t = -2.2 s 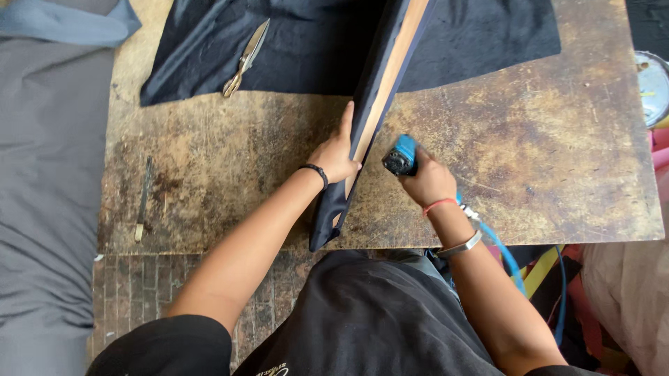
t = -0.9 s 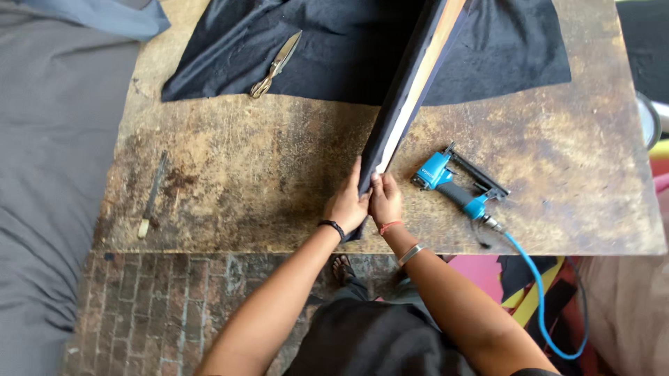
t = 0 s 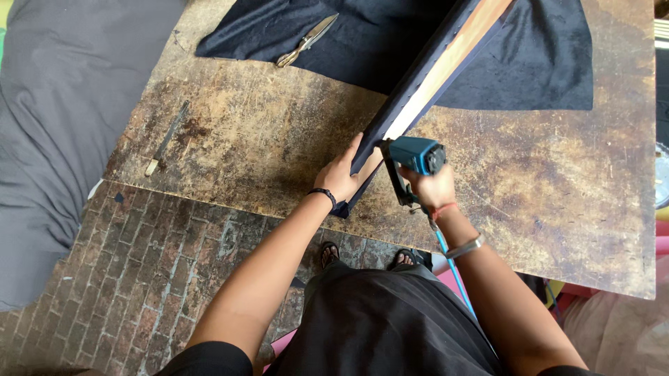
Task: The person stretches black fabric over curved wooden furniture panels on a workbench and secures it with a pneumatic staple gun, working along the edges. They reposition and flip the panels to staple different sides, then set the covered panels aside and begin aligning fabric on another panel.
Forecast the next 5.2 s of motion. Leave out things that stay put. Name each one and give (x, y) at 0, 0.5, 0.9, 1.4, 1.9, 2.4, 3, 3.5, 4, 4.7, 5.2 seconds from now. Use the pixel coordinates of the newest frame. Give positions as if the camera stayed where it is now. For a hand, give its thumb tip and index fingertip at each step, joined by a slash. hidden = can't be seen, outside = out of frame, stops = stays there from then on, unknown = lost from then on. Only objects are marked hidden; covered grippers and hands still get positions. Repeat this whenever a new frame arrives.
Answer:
wooden panel covered in black fabric: (429, 78) (425, 91) (419, 100) (407, 113) (407, 115) (405, 112) (413, 104) (475, 65) (407, 46) outside (365, 105)
blue pneumatic staple gun: (414, 167) (392, 188) (388, 204) (380, 223) (376, 220) (381, 216) (463, 202) (490, 206) stops
left hand: (352, 177)/(358, 132) (357, 179)/(358, 134) (353, 217)/(358, 150) (338, 213)/(350, 159) (336, 211)/(350, 159) (334, 209)/(345, 159) (340, 213)/(344, 165) (354, 233)/(371, 188) (236, 144)/(175, 129) (311, 119)/(296, 89) (307, 122)/(315, 105)
right hand: (402, 171)/(407, 158) (386, 195)/(399, 190) (382, 213)/(390, 203) (373, 229)/(381, 218) (370, 225)/(378, 214) (373, 222)/(380, 215) (453, 211)/(472, 184) (467, 132)/(455, 96) (383, 58)/(381, 22) outside (457, 60)/(451, 54)

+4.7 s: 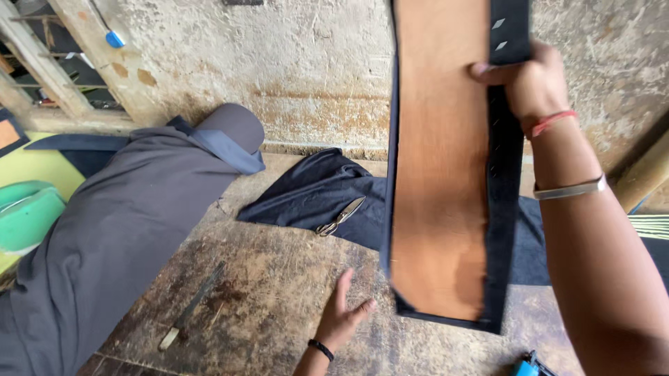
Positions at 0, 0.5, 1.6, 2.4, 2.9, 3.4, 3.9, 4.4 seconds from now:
wooden panel covered in black fabric: (452, 141) (408, 282) (436, 304) (411, 314) (415, 316) (390, 319) stops
left hand: (375, 298)/(350, 267) (366, 298)/(366, 281) (441, 321)/(431, 278) (459, 246)/(466, 248) (474, 253)/(473, 256) (412, 318)/(402, 282) (406, 311)/(402, 286) (404, 295)/(404, 288)
right hand: (476, 73)/(485, 57) (474, 249)/(466, 243) (470, 254)/(465, 265) (428, 290)/(419, 295) (429, 293)/(420, 301) (421, 275)/(416, 284) (413, 275)/(410, 288) (422, 295)/(417, 305)

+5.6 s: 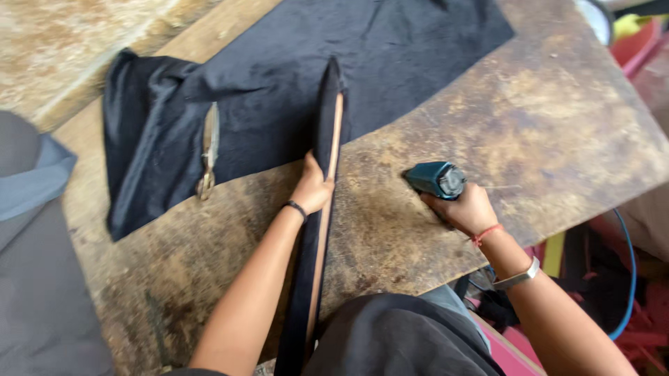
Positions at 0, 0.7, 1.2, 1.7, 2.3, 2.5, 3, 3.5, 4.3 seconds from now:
wooden panel covered in black fabric: (316, 235) (312, 231) (327, 213) (331, 220) (341, 192) (345, 197) (335, 199) (317, 203) (313, 206)
blue pneumatic staple gun: (439, 184) (372, 165) (418, 155) (418, 155) (418, 155) (418, 155) (418, 155) (415, 157) (366, 107)
left hand: (329, 176)/(312, 147) (328, 176)/(311, 143) (352, 175)/(318, 139) (355, 174)/(322, 141) (353, 126)/(333, 93) (382, 102)/(358, 62) (351, 134)/(333, 102) (334, 132)/(313, 88) (323, 133)/(303, 87)
right hand: (426, 203)/(437, 191) (367, 184)/(377, 171) (353, 121)/(352, 125) (360, 109)/(352, 110) (375, 96)/(366, 104) (377, 99)/(365, 100) (367, 92)/(358, 97) (370, 156)/(384, 154) (355, 117)/(361, 125)

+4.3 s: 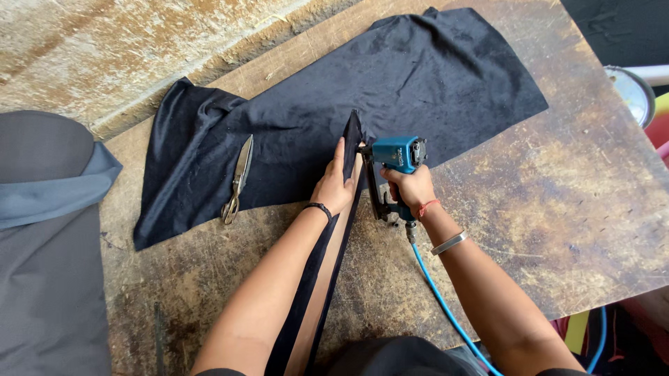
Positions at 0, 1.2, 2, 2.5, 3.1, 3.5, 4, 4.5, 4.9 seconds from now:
wooden panel covered in black fabric: (330, 251) (326, 268) (348, 251) (376, 232) (368, 237) (368, 226) (352, 241) stops
blue pneumatic staple gun: (395, 167) (404, 219) (436, 238) (436, 238) (436, 238) (436, 238) (445, 240) (424, 196) (411, 189)
left hand: (350, 181)/(337, 137) (339, 294)/(317, 234) (338, 279)/(333, 228) (364, 256)/(359, 224) (406, 199)/(387, 156) (366, 217)/(363, 191) (366, 208)/(360, 162) (360, 207)/(355, 163) (360, 208)/(356, 164)
right hand: (383, 171)/(388, 179) (399, 233)/(410, 217) (357, 207)/(357, 213) (411, 178)/(395, 186) (400, 191)/(387, 196) (393, 185)/(380, 191) (393, 228)/(407, 221) (410, 201)/(415, 197) (400, 199)/(409, 193)

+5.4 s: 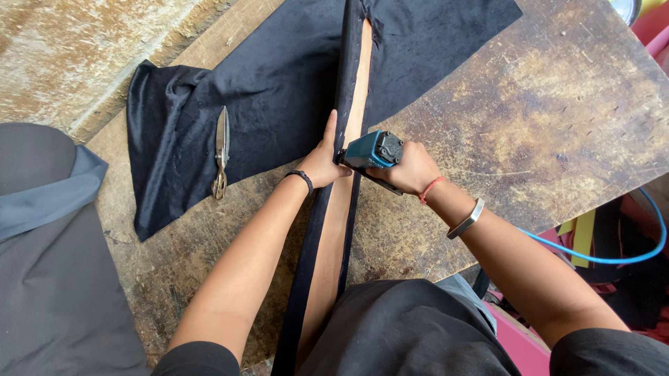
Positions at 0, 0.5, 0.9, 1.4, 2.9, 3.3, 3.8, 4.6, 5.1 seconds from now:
wooden panel covered in black fabric: (337, 193) (335, 198) (337, 187) (353, 175) (334, 183) (332, 187) (317, 162) (301, 140) (301, 140)
blue pneumatic staple gun: (373, 157) (404, 153) (436, 156) (436, 156) (419, 144) (358, 128) (347, 182) (211, 291) (137, 365)
left hand: (349, 172)/(329, 109) (337, 163)/(325, 118) (357, 125)/(331, 91) (327, 194)/(325, 173) (323, 170)/(310, 128) (324, 167)/(309, 124) (296, 177)/(277, 154) (216, 313)/(206, 298) outside
right hand: (370, 173)/(392, 170) (398, 166)/(406, 149) (338, 171)/(342, 188) (364, 147)/(348, 153) (412, 160)/(430, 127) (356, 136)/(363, 133) (344, 179)/(351, 174) (223, 246)/(222, 251) (151, 311)/(155, 313)

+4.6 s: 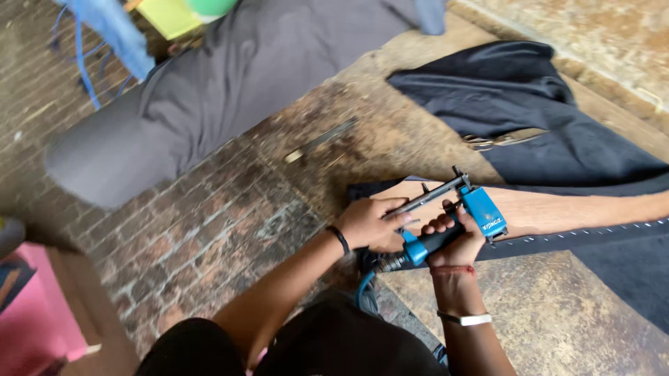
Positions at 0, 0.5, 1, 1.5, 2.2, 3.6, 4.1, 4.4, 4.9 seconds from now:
blue pneumatic staple gun: (452, 221) (345, 161) (248, 59) outside outside outside outside outside (288, 128)
strips of metal staples: hidden hidden hidden hidden hidden hidden outside (131, 28) (210, 80)
left hand: (410, 222)/(407, 203) (297, 179)/(294, 181) (213, 94)/(223, 95) (197, 0)/(200, 1) (240, 15)/(244, 19) (233, 3)/(236, 6) outside (123, 22)/(136, 24) (203, 70)/(219, 76)
right hand: (462, 208)/(448, 205) (369, 149)/(363, 151) (276, 55)/(272, 59) outside outside outside outside outside (317, 127)/(317, 123)

